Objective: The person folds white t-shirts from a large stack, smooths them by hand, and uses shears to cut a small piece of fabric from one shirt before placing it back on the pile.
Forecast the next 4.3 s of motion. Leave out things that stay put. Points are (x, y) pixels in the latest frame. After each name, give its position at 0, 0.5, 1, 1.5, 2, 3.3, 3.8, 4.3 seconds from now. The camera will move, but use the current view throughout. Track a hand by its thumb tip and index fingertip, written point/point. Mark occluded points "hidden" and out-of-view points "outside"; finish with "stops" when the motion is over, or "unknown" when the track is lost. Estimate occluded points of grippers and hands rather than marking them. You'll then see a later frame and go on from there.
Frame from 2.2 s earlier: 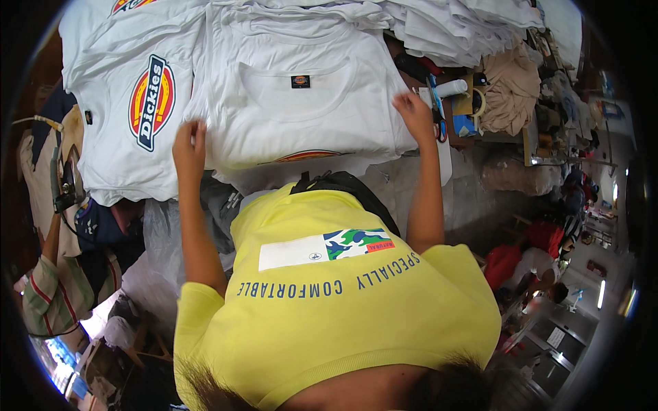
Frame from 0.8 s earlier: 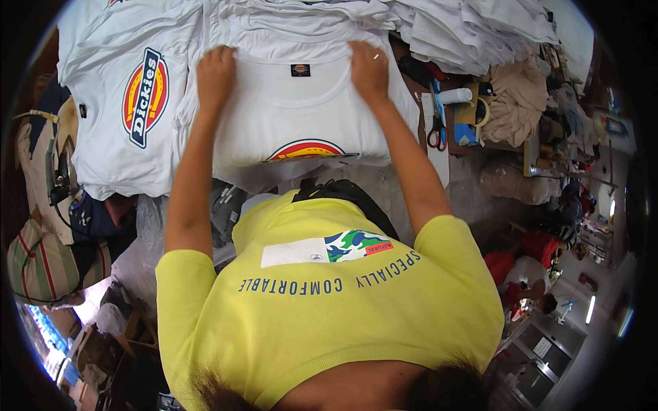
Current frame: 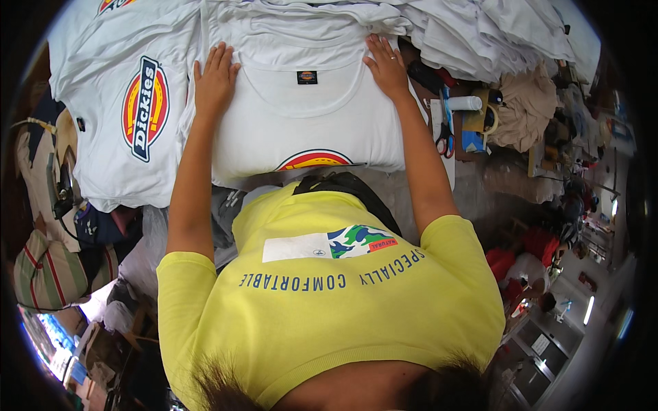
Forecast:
white Dickies t-shirt: (308, 136) (307, 134) (309, 129) (311, 129) (312, 131) (313, 151) (314, 115) (624, 210)
left hand: (236, 65)/(230, 47) (359, 137)/(371, 113) (354, 129)/(365, 108) (229, 46)/(222, 46) (225, 46)/(218, 50) (194, 61)/(185, 64) unknown
right hand: (364, 58)/(368, 41) (362, 49)/(373, 46) (355, 41)/(367, 41) (369, 48)/(376, 47) (383, 45)/(387, 45) (411, 63)/(420, 68) (533, 1)/outside unknown

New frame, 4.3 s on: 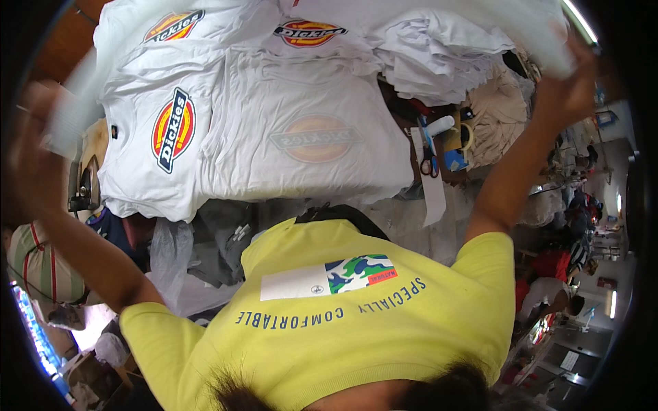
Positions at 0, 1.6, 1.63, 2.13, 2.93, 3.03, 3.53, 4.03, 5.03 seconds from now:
white Dickies t-shirt: (411, 10) (292, 145) (292, 145) (295, 140) (292, 134) (289, 149) (280, 130) (280, 132) (283, 178)
left hand: (62, 124)/(60, 103) (223, 224)/(224, 221) (223, 224)/(224, 221) (222, 222)/(225, 217) (214, 176)/(195, 157) (216, 211)/(206, 192) (213, 166)/(205, 147) (216, 161)/(207, 159) (143, 188)/(138, 177)
right hand: (550, 39)/(557, 29) (379, 201)/(376, 198) (379, 201)/(376, 198) (377, 199)/(373, 195) (380, 182)/(382, 182) (386, 203)/(385, 203) (338, 147)/(335, 129) (352, 143)/(348, 139) (425, 137)/(423, 127)

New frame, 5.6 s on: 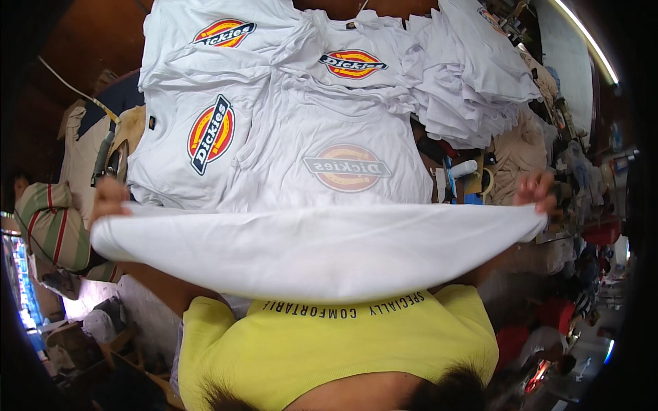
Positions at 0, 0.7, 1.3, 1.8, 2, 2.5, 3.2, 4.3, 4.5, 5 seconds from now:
white Dickies t-shirt: (319, 247) (269, 238) (201, 206) (107, 23) (182, 1) (224, 83) stops
white Dickies t-shirt: (334, 154) (334, 154) (334, 154) (334, 154) (334, 154) (334, 154) (348, 174) (335, 166) (314, 161) (317, 153)
left hand: (137, 198)/(135, 191) (186, 170)/(171, 133) (76, 227)/(66, 215) unknown
right hand: (527, 205)/(528, 200) (437, 172)/(437, 138) (500, 127)/(499, 106) unknown

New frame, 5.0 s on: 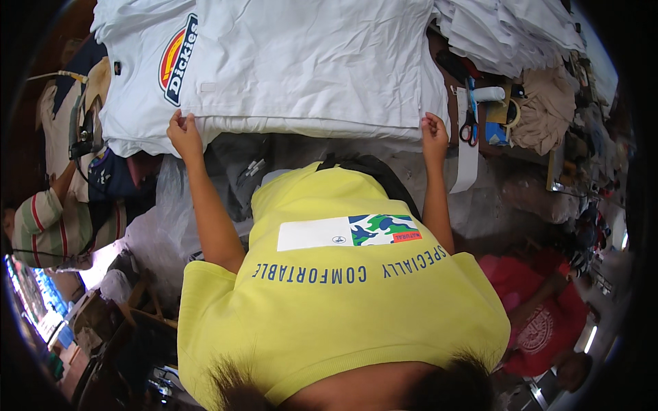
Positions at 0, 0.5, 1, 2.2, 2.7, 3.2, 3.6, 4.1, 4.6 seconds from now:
white Dickies t-shirt: (314, 62) (315, 67) (320, 59) (319, 39) (341, 51) (342, 51) (339, 43) (348, 45) (345, 46)
black-handled shears: (469, 123) (469, 123) (469, 123) (469, 123) (469, 123) (465, 122) (457, 133) (410, 124) (405, 121)
left hand: (192, 113)/(180, 111) (177, 112)/(177, 114) (169, 99)/(171, 91) (390, 79)/(387, 71) (378, 119)/(376, 114) (374, 75)/(375, 78) (388, 97)/(370, 78) (386, 101)/(385, 93) (386, 111)/(387, 99)
right hand: (422, 121)/(424, 114) (415, 125)/(423, 124) (427, 107)/(422, 110) (425, 85)/(419, 90) (433, 130)/(437, 121) (463, 129)/(474, 122) (449, 136)/(461, 123) (406, 152)/(419, 130) (400, 150)/(416, 123)

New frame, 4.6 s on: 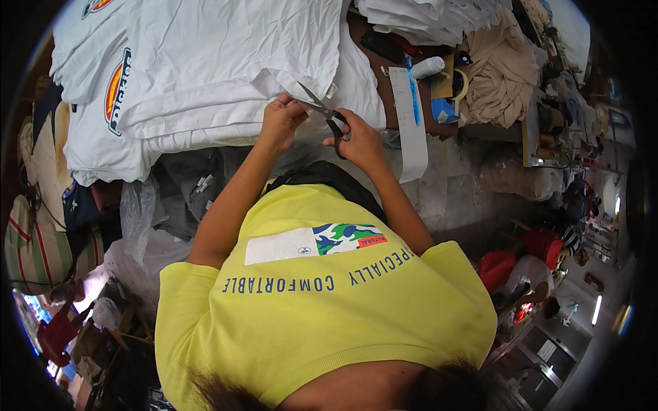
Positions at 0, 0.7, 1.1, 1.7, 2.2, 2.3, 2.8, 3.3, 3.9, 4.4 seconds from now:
white Dickies t-shirt: (231, 51) (230, 50) (230, 52) (229, 50) (230, 49) (230, 49) (231, 49) (231, 61) (221, 72) (220, 72)
black-handled shears: (327, 113) (333, 116) (328, 112) (323, 104) (319, 98) (320, 100) (318, 99) (363, 108) (400, 93) (388, 97)
left hand: (304, 106)/(304, 94) (303, 101)/(298, 94) (301, 100)/(296, 88) (297, 95)/(290, 80) (294, 93)/(286, 81) (294, 93)/(287, 80) (299, 97)/(293, 82) (311, 103)/(308, 88) (225, 138)/(232, 134) (147, 141)/(154, 139)
right hand: (324, 145)/(340, 113) (327, 147)/(344, 118) (324, 143)/(339, 112) (319, 138)/(337, 106) (315, 135)/(333, 100) (317, 134)/(334, 102) (314, 134)/(334, 101) (352, 119)/(366, 98) (410, 108)/(412, 99) (357, 113)/(352, 102)

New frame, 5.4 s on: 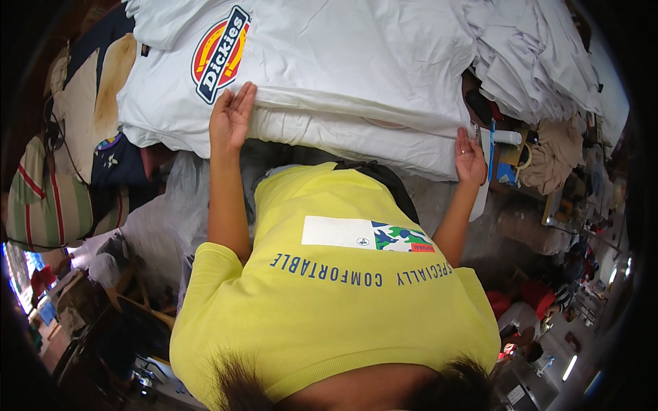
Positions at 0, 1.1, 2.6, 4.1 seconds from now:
white Dickies t-shirt: (355, 62) (361, 64) (361, 61) (375, 94)
left hand: (225, 92)/(233, 92) (344, 101)/(346, 93) (351, 120)/(352, 114) (382, 105)/(384, 93)
right hand: (473, 141)/(471, 132) (442, 125)/(442, 113) (450, 128)/(450, 117) (414, 120)/(414, 102)

